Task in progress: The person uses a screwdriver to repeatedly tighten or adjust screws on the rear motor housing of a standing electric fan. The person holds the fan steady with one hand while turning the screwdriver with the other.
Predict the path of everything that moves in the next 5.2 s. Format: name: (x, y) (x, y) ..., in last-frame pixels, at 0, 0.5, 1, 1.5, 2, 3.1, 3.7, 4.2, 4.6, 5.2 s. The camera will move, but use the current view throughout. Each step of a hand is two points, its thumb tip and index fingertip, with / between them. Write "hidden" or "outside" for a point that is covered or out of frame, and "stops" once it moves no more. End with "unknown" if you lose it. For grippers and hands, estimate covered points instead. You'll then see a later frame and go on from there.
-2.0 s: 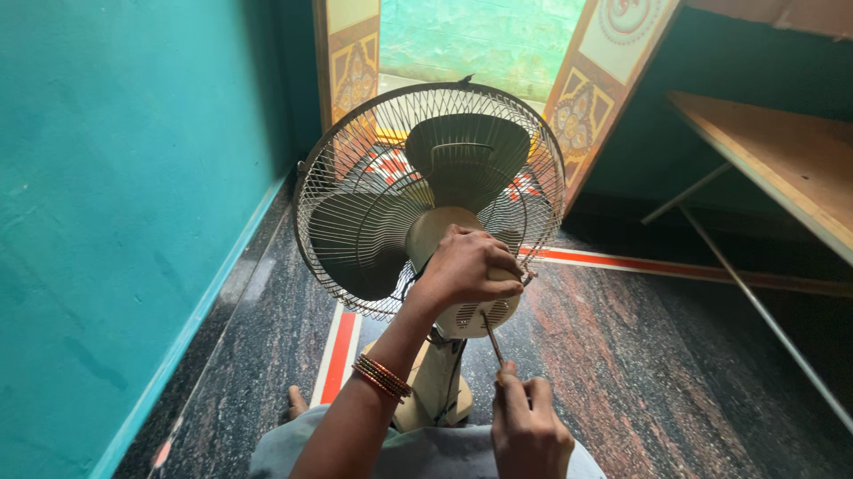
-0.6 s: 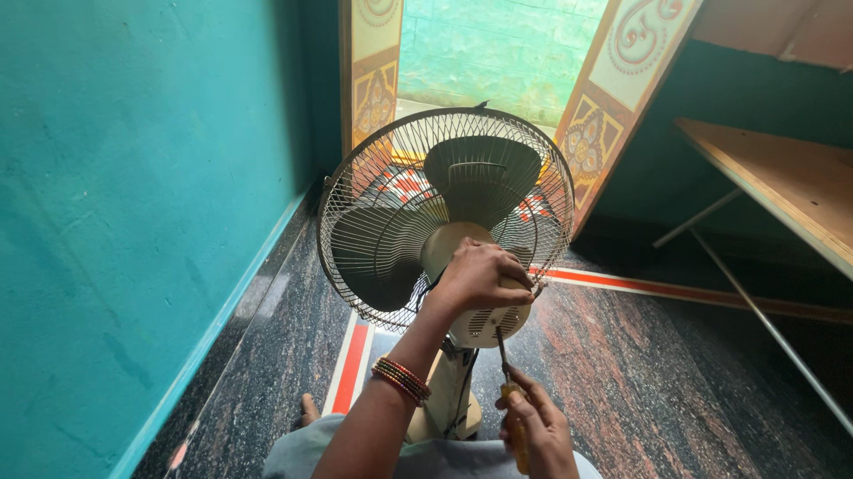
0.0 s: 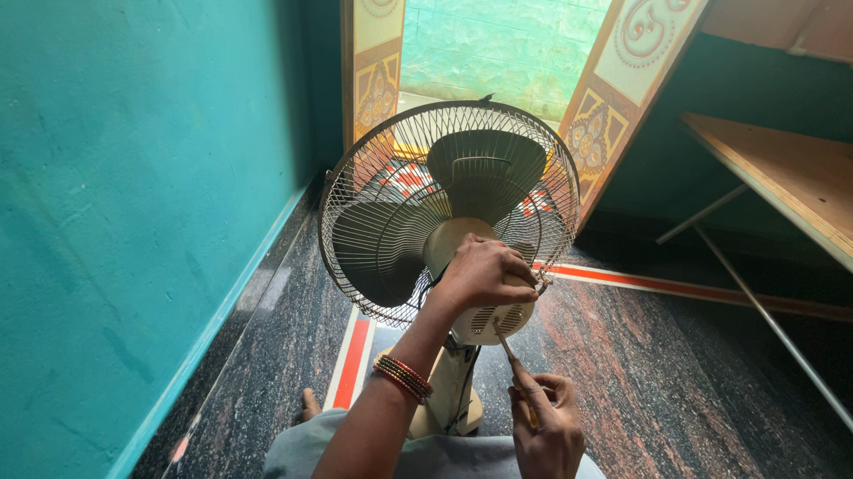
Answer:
yellow-handled screwdriver: (520, 382) (521, 381) (516, 376) (512, 391) (513, 378) (532, 413) (558, 390) (537, 378) (528, 391) (519, 396)
right hand: (512, 397)/(517, 363) (510, 392)/(517, 361) (507, 384)/(505, 380) (530, 372)/(510, 364) (497, 378)/(502, 360) (533, 398)/(530, 396) (574, 414)/(569, 389) (530, 380)/(550, 371) (508, 365)/(518, 347) (494, 375)/(510, 350)

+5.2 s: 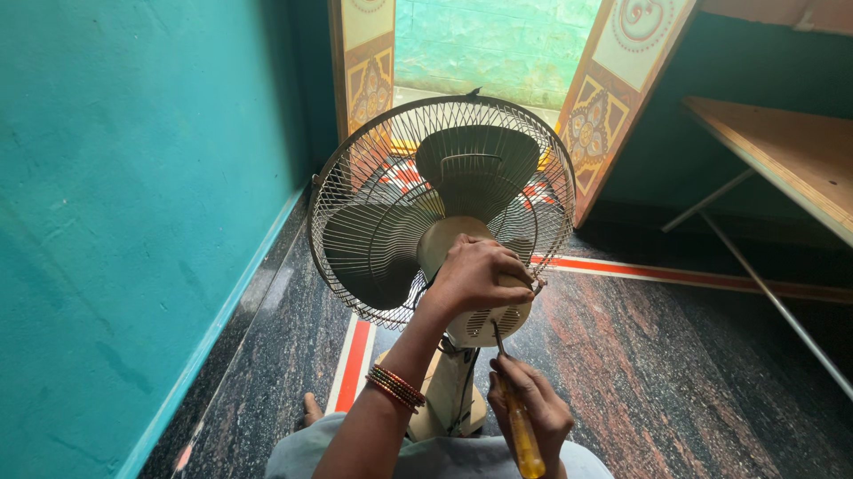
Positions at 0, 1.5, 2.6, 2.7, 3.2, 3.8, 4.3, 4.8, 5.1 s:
yellow-handled screwdriver: (514, 402) (535, 397) (496, 407) (501, 404) (537, 395) (553, 402) (532, 404) (525, 399) (522, 400)
right hand: (489, 381)/(504, 354) (518, 373)/(522, 356) (487, 368)/(494, 360) (491, 368)/(496, 361) (539, 370)/(524, 360) (545, 378)/(533, 360) (502, 377)/(515, 358) (497, 371)/(511, 354) (495, 372)/(508, 356)

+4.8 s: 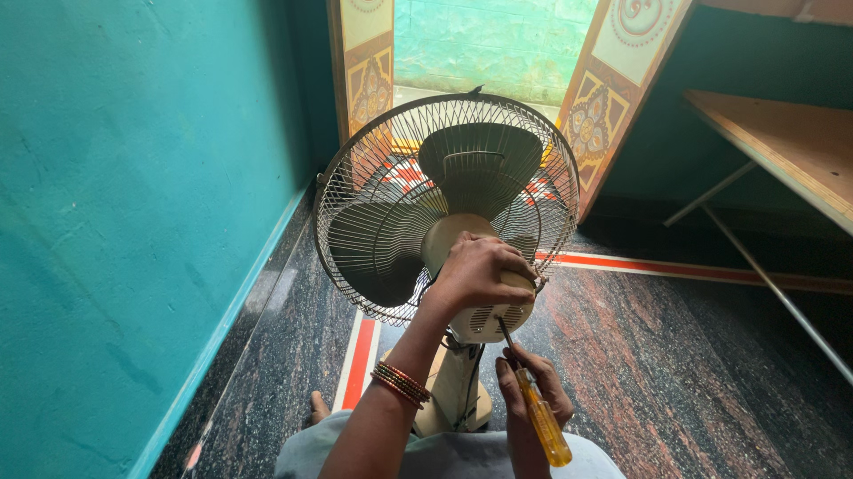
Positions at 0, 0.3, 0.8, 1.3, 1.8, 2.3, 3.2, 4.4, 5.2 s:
yellow-handled screwdriver: (529, 392) (526, 393) (517, 395) (552, 379) (552, 376) (516, 393) (580, 380) (574, 391) (530, 391)
left hand: (531, 303)/(530, 281) (531, 304)/(530, 281) (531, 304)/(531, 281) (529, 298)/(534, 277) (535, 275)/(542, 252) (532, 273)/(527, 267) stops
right hand: (502, 365)/(515, 348) (499, 366)/(512, 350) (495, 357)/(504, 349) (522, 348)/(522, 339) (519, 347)/(521, 339) (501, 359)/(506, 348) (554, 351)/(552, 346) (565, 388)/(568, 370) (513, 389)/(530, 367)

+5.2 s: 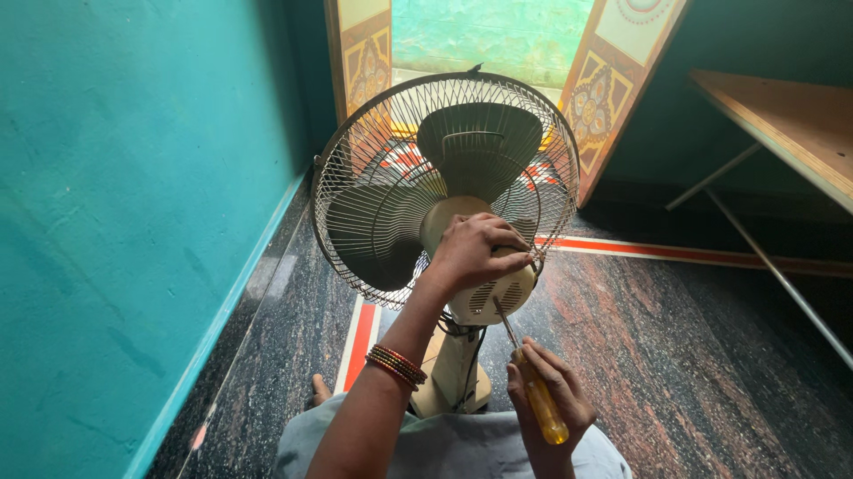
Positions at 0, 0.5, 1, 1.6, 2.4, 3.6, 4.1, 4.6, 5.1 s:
yellow-handled screwdriver: (528, 373) (523, 375) (566, 350) (535, 360) (535, 379) stops
right hand: (511, 371)/(528, 349) (508, 367)/(524, 348) (570, 347)/(562, 347) (537, 357)/(539, 357) (497, 307)/(504, 302) (497, 301)/(500, 316) (493, 308)/(502, 303) (494, 305)/(502, 308) (497, 304)/(505, 301)

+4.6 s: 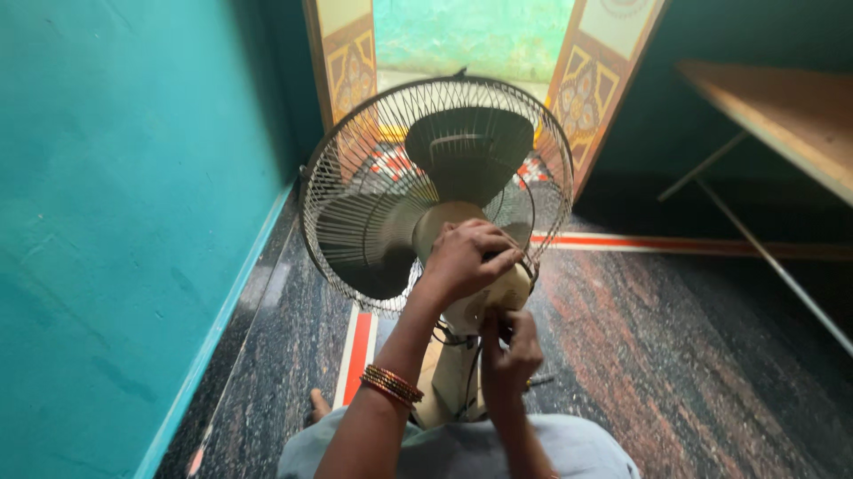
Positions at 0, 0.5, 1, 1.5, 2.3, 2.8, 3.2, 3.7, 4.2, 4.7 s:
left hand: (518, 259)/(516, 255) (518, 259)/(515, 256) (518, 258)/(517, 255) (518, 256)/(514, 255) (519, 260)/(514, 256) (515, 261)/(511, 256) (516, 257)/(512, 255) (516, 254)/(514, 252) (509, 234)/(514, 259) (513, 235)/(516, 257)

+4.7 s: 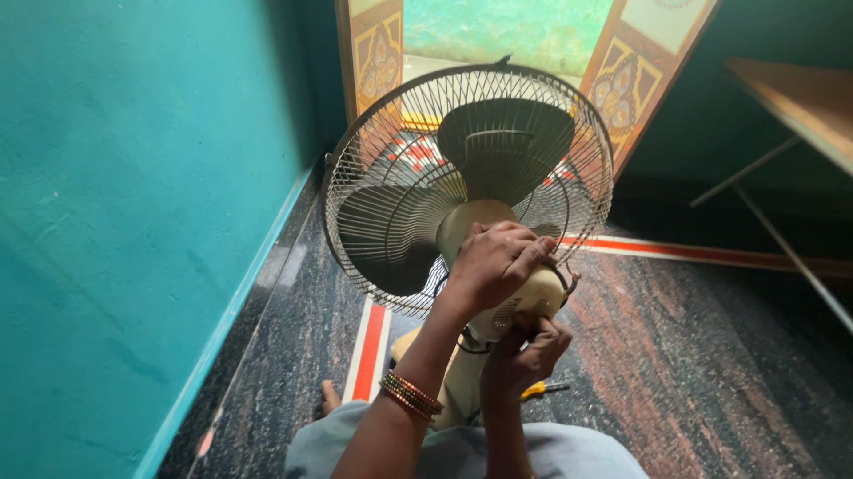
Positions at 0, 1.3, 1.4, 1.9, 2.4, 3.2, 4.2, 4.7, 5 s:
yellow-handled screwdriver: (536, 390) (536, 390) (536, 390) (536, 390) (541, 395) (852, 333) (538, 338) (851, 332) (847, 301)
left hand: (546, 242)/(546, 265) (543, 251)/(542, 260) (545, 258)/(545, 261) (548, 263)/(545, 260) (545, 259)/(545, 260) (516, 218)/(539, 237) (491, 212)/(535, 235) (541, 247)/(538, 242) (550, 254)/(547, 239)
right hand: (524, 318)/(526, 320) (513, 322)/(521, 328) (514, 321)/(520, 330) (527, 367)/(532, 363) (515, 376)/(514, 374) (709, 281)/(710, 258) (564, 264)/(601, 238) (704, 285)/(741, 267) (636, 291)/(646, 271)

